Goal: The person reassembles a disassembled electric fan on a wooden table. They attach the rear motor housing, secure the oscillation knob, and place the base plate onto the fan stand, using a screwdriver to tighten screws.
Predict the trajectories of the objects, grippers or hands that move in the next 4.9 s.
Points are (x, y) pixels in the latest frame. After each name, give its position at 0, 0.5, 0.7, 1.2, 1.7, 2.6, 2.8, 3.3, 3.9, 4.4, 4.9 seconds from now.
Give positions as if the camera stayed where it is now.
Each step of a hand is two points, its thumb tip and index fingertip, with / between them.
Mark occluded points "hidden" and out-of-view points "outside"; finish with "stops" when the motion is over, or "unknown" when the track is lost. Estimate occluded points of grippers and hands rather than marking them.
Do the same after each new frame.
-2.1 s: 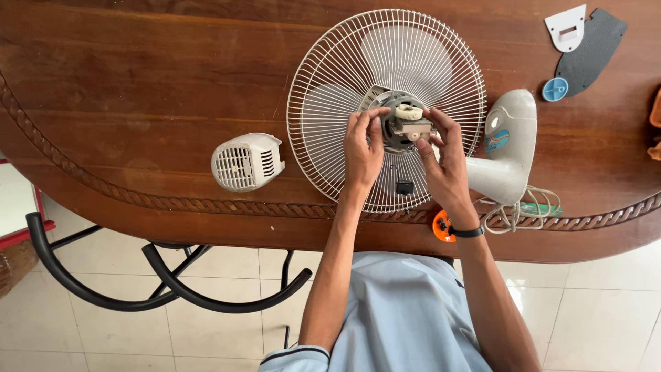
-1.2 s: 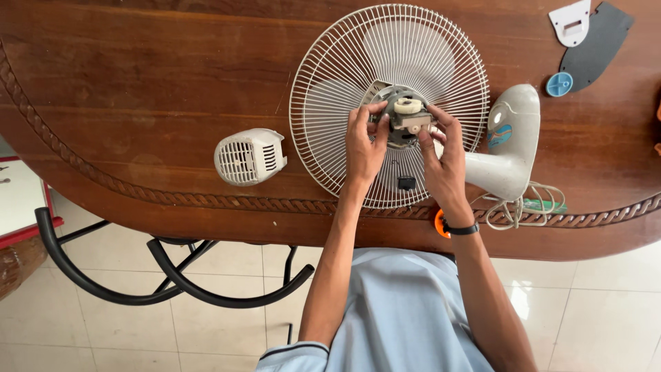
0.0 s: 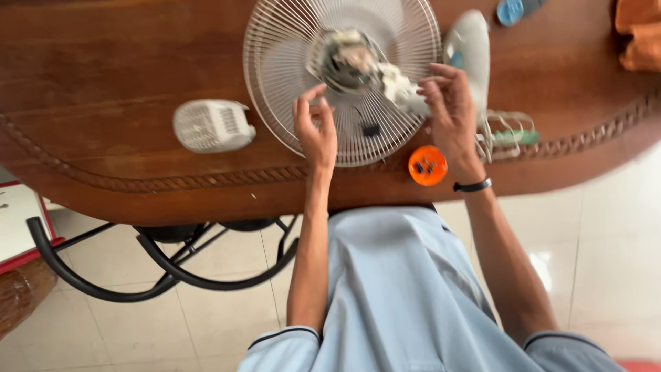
grey and cream oscillation gearbox: (351, 52) (351, 52) (351, 52) (351, 52) (351, 52) (351, 52) (351, 52) (343, 28) (323, 30) (320, 15) (338, 11)
small dark screw: hidden hidden hidden (440, 162) (443, 157) (387, 82) (369, 58) hidden hidden hidden hidden
left hand: (323, 101)/(323, 90) (418, 162)/(418, 153) (418, 156)/(418, 151) (411, 151)/(413, 149) (424, 147)/(419, 146) (366, 88)/(354, 64) (338, 63)/(317, 30) (346, 53)/(327, 28) (339, 45)/(324, 31) (338, 39)/(327, 30) (346, 25)/(350, 9)
right hand: (430, 86)/(432, 68) (443, 160)/(444, 154) (433, 164)/(437, 160) (443, 167)/(443, 163) (445, 164)/(446, 158) (377, 85)/(376, 86) (374, 63)/(373, 60) outside (326, 19)/(330, 22) (315, 11)/(318, 3) outside

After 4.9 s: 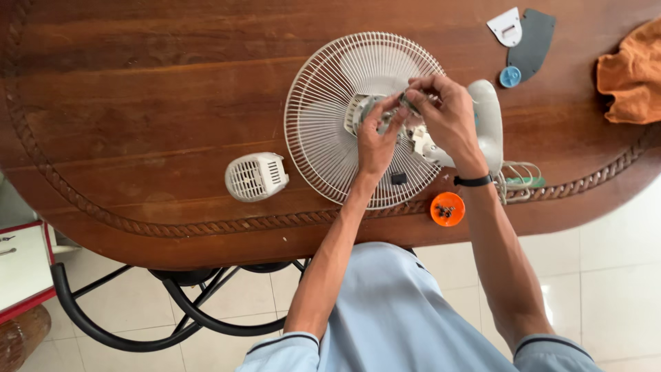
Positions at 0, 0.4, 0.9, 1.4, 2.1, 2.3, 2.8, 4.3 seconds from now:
grey and cream oscillation gearbox: (406, 109) (425, 112) (450, 134) (453, 150) (435, 146) (433, 138) (422, 133) (410, 113)
small dark screw: hidden (427, 98) (447, 118) (451, 133) (426, 130) (420, 125) hidden hidden
left hand: (405, 114)/(404, 99) (439, 129)/(421, 91) (453, 151)/(441, 119) (449, 159)/(443, 130) (442, 156)/(427, 129) (442, 147)/(424, 120) (423, 136)/(401, 116) (385, 118)/(383, 105)
right hand: (413, 93)/(414, 90) (436, 101)/(432, 96) (453, 118)/(456, 114) (467, 131)/(463, 122) (438, 129)/(432, 121) (430, 123)/(430, 117) (422, 158)/(434, 116) (407, 136)/(413, 98)

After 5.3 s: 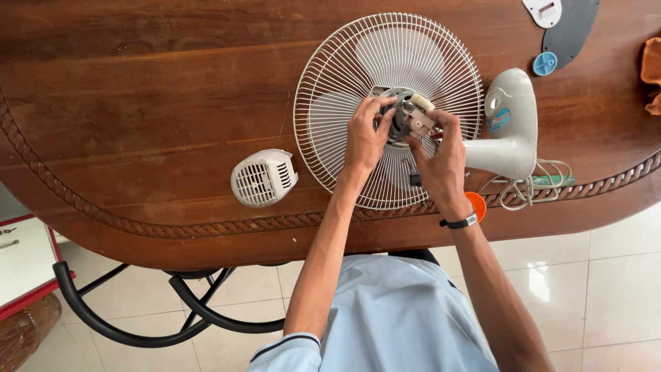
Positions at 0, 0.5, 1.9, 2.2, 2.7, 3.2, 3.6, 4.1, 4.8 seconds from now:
grey and cream oscillation gearbox: (417, 118) (413, 118) (411, 114) (402, 115) (394, 111) (394, 118) (399, 123) (404, 119) (406, 116)
green-handled screwdriver: (550, 181) (550, 181) (550, 181) (550, 181) (554, 177) outside (559, 177) (456, 145) (427, 137)
left hand: (396, 113)/(396, 103) (392, 105)/(397, 100) (399, 95)/(401, 93) (395, 97)/(394, 95) (384, 97)/(387, 95) (384, 100)/(384, 96) (391, 106)/(389, 104) (388, 106)/(393, 105) (390, 101)/(393, 100)
right hand: (406, 139)/(432, 114) (404, 140)/(428, 114) (455, 149)/(476, 133) (572, 175)/(571, 174) (554, 169)/(565, 168) outside (558, 159)/(591, 142) (443, 138)/(468, 118) (419, 136)/(442, 115)

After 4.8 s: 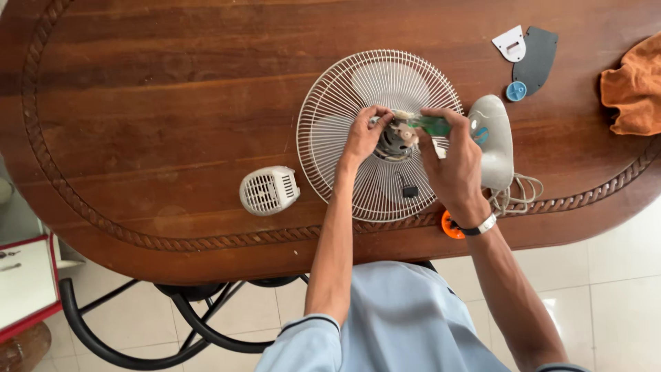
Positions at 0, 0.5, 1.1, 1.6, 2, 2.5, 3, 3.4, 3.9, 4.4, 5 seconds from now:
left hand: (389, 117)/(392, 117) (390, 118)/(391, 119) (388, 120)/(391, 120) (389, 118)/(391, 119) (388, 118)/(391, 118) (390, 120)/(393, 119) (388, 120)/(390, 120) (394, 132)/(391, 119) (415, 151)/(392, 117) stops
right hand: (419, 130)/(437, 109) (419, 127)/(436, 110) (420, 130)/(438, 112) (420, 124)/(437, 109) (418, 124)/(435, 110) (417, 120)/(437, 112) (411, 131)/(425, 115) (413, 133)/(423, 123) (404, 127)/(431, 124) (410, 127)/(423, 115) (409, 120)/(429, 110)

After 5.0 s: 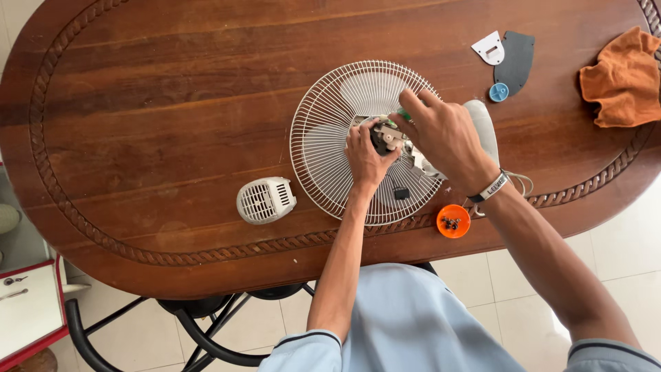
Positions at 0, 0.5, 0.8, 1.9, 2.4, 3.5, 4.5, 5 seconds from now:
green-handled screwdriver: (403, 115) (393, 124) (394, 116) (399, 114) (389, 103) (402, 94) stops
left hand: (403, 148)/(374, 121) (402, 148)/(371, 121) (403, 148)/(372, 122) (402, 143)/(371, 120) (408, 136)/(369, 120) stops
right hand: (391, 119)/(409, 109) (391, 135)/(399, 119) (389, 125)/(410, 113) (382, 119)/(410, 109) (382, 113)/(401, 99) (388, 103)/(414, 84) (391, 104)/(408, 79) (390, 100)/(411, 79)

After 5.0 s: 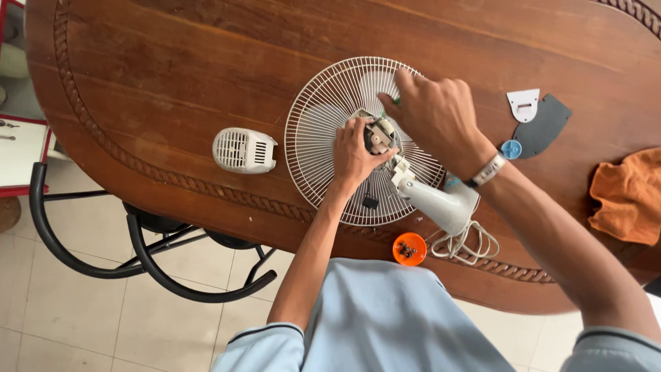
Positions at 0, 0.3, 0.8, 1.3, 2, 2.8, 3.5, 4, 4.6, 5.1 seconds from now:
green-handled screwdriver: (396, 102) (394, 102) (393, 90) (394, 102) (406, 110) (389, 101) (376, 115) (369, 115) (375, 122) (376, 118)
right hand: (380, 102)/(408, 90) (387, 112)/(400, 93) (391, 102)/(400, 80) (391, 112)/(406, 89) (402, 115)/(422, 106) (386, 115)/(399, 99) (372, 126)/(389, 116) (368, 131)/(380, 116) (365, 142)/(375, 122) (370, 139)/(379, 117)

